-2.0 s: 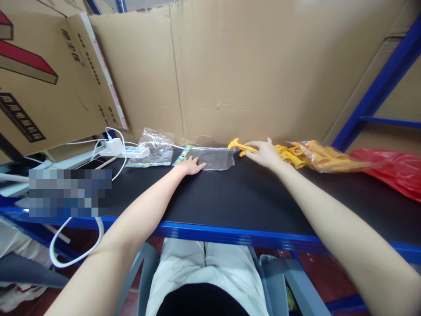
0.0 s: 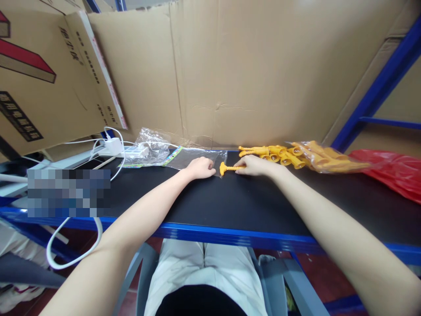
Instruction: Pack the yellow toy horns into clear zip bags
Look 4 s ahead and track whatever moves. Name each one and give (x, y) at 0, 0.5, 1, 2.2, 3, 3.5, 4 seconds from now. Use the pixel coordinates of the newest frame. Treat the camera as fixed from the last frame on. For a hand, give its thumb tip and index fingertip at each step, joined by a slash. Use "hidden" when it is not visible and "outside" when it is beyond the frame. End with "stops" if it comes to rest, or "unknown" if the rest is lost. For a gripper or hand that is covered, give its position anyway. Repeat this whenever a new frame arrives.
clear zip bag with colorful header: (197, 161) (197, 160) (196, 161) (213, 165) (226, 167) stops
yellow toy horn: (232, 168) (235, 170) (226, 166) (217, 168) (221, 163) (221, 165) (214, 165)
stack of clear zip bags: (146, 150) (146, 150) (146, 150) (156, 152) (168, 154) (161, 152) (161, 152)
left hand: (213, 171)/(209, 172) (215, 168)/(213, 170) (212, 165)/(210, 164) (201, 152)/(195, 153) (210, 158)/(211, 159) (204, 157)/(203, 159) (202, 153)/(202, 160)
right hand: (237, 173)/(234, 171) (246, 177)/(247, 172) (227, 172)/(228, 168) (224, 175)/(225, 174) (226, 166)/(229, 169) (227, 170)/(226, 167) (230, 171)/(223, 162)

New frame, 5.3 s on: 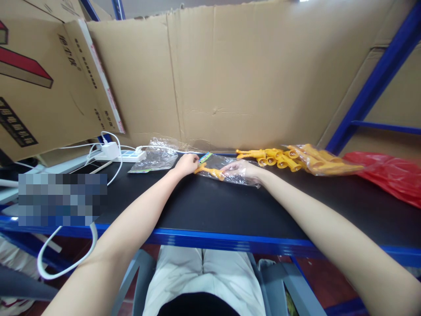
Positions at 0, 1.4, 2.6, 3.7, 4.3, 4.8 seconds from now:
clear zip bag with colorful header: (226, 170) (216, 168) (215, 168) hidden (214, 167) (224, 176)
yellow toy horn: hidden (252, 153) (252, 153) (253, 153) (238, 163) (220, 168)
right hand: (225, 175)/(221, 172) (249, 165)/(248, 163) (260, 160)/(259, 154) (257, 156)/(259, 153) (242, 169)/(242, 165) (230, 173)/(220, 169)

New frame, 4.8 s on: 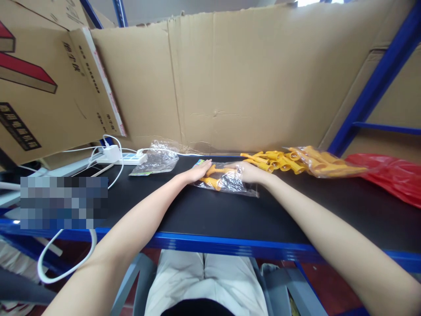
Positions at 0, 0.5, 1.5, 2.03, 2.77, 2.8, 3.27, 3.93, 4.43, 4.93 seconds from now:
clear zip bag with colorful header: (225, 178) (227, 179) (220, 174) (218, 174) (216, 174) (216, 174) (216, 174) (214, 175) (212, 171) (212, 171)
yellow toy horn: (210, 182) (213, 182) (209, 179) (209, 179) (204, 180) (204, 180) (204, 180) (202, 179) (199, 178) (199, 178)
yellow toy horn: (221, 170) (219, 168) (212, 166) (212, 166) (210, 165) (210, 165) (210, 166) (209, 165) (204, 164) (204, 164)
left hand: (211, 162)/(213, 159) (213, 161)/(217, 164) (210, 166)/(210, 162) (211, 167)/(209, 163) (210, 166)/(209, 163) (210, 166)/(209, 163) (210, 166)/(208, 162) (209, 165)/(207, 161) (203, 164)/(201, 160) (203, 164)/(201, 160)
right hand: (231, 175)/(221, 172) (226, 172)/(225, 164) (228, 178)/(219, 171) (224, 178)/(220, 178) (220, 181)/(213, 173) (220, 182)/(213, 173) (222, 175)/(217, 169) (225, 172)/(221, 169) (250, 163)/(251, 157) (255, 164)/(257, 159)

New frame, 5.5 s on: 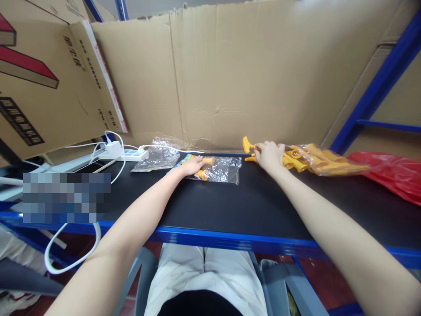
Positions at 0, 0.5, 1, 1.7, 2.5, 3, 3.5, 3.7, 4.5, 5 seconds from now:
yellow toy horn: (255, 147) (260, 141) (254, 153) (245, 170) (234, 164) (231, 164) (228, 167) (224, 166) (218, 164) (219, 164)
left hand: (205, 161)/(202, 157) (205, 161)/(203, 157) (205, 161)/(204, 157) (205, 161)/(203, 157) (210, 162)/(211, 163) (209, 161)/(208, 166) unknown
right hand: (257, 150)/(255, 149) (255, 145)/(258, 127) unknown

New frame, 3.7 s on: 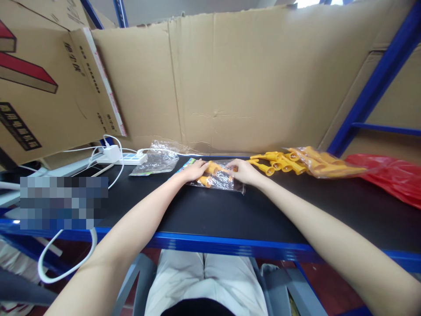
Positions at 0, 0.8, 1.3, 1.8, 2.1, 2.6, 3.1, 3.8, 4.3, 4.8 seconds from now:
clear zip bag with colorful header: (216, 176) (214, 174) (214, 175) (212, 173) (213, 174) (212, 173) (210, 171) (205, 168) (207, 170) (209, 171)
yellow toy horn: (223, 169) (217, 168) (218, 168) (217, 167) (217, 168) (216, 166) (213, 165) (209, 163) (212, 164) (214, 166)
yellow toy horn: (262, 167) (262, 167) (262, 167) (262, 167) (262, 167) (262, 167) (257, 165) (249, 171) (249, 166) (229, 173)
left hand: (208, 163)/(209, 165) (205, 162)/(202, 160) (207, 164)/(205, 160) (207, 165)/(205, 159) (208, 163)/(207, 163) (208, 165)/(206, 168) (203, 164)/(201, 169) (199, 163)/(197, 164) unknown
right hand: (229, 172)/(226, 169) (224, 176)/(224, 172) (226, 172)/(226, 168) (218, 180)/(213, 178) (218, 181)/(212, 178) (218, 177)/(211, 172) (248, 159)/(244, 159) (249, 168)/(250, 173) (250, 170)/(251, 168) (231, 176)/(233, 176)

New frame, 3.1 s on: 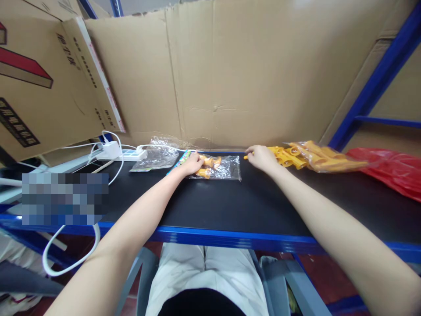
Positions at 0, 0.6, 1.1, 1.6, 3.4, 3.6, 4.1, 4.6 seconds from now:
clear zip bag with colorful header: (210, 167) (205, 164) (207, 165) (210, 167) (221, 168) stops
yellow toy horn: (258, 160) (249, 166) (249, 161) (229, 168) (220, 168) stops
right hand: (249, 155)/(244, 155) (249, 163)/(250, 169) (251, 165)/(251, 163) (231, 171)/(234, 172) (233, 170)/(231, 171) (234, 169)/(233, 170) (259, 154)/(261, 147) (267, 157)/(267, 153)

